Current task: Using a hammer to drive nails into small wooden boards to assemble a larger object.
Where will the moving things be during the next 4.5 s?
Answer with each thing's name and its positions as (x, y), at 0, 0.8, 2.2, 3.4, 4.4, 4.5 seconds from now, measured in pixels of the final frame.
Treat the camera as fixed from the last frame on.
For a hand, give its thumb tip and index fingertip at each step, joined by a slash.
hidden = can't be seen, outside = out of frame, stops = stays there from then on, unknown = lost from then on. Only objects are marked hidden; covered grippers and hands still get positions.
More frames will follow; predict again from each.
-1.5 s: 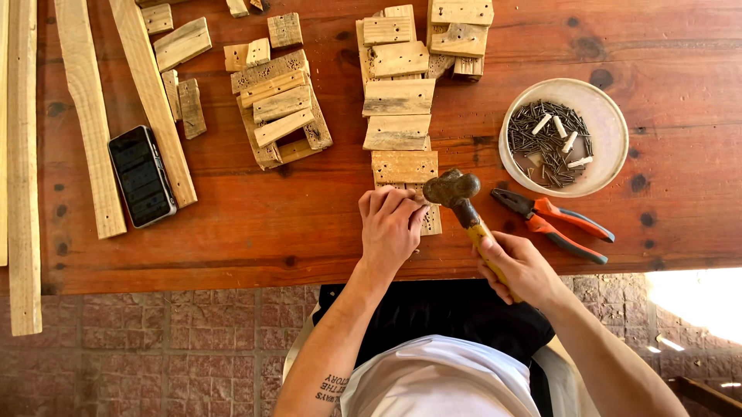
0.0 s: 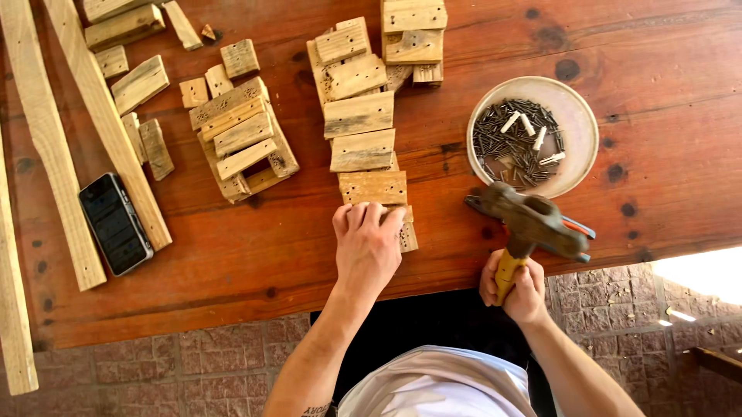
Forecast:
hammer with yellow handle: (522, 237) (548, 237) (520, 216) (405, 233) (402, 237) (389, 237)
left hand: (396, 226)/(402, 215) (485, 165)/(478, 160) (355, 226)/(353, 214) (362, 218)/(353, 217) (350, 237)/(356, 229) (348, 237)/(355, 230)
right hand: (524, 266)/(489, 269) (538, 268)/(502, 265) (519, 252)/(490, 256) (424, 258)/(425, 283) (419, 269)/(420, 290) (410, 262)/(412, 287)

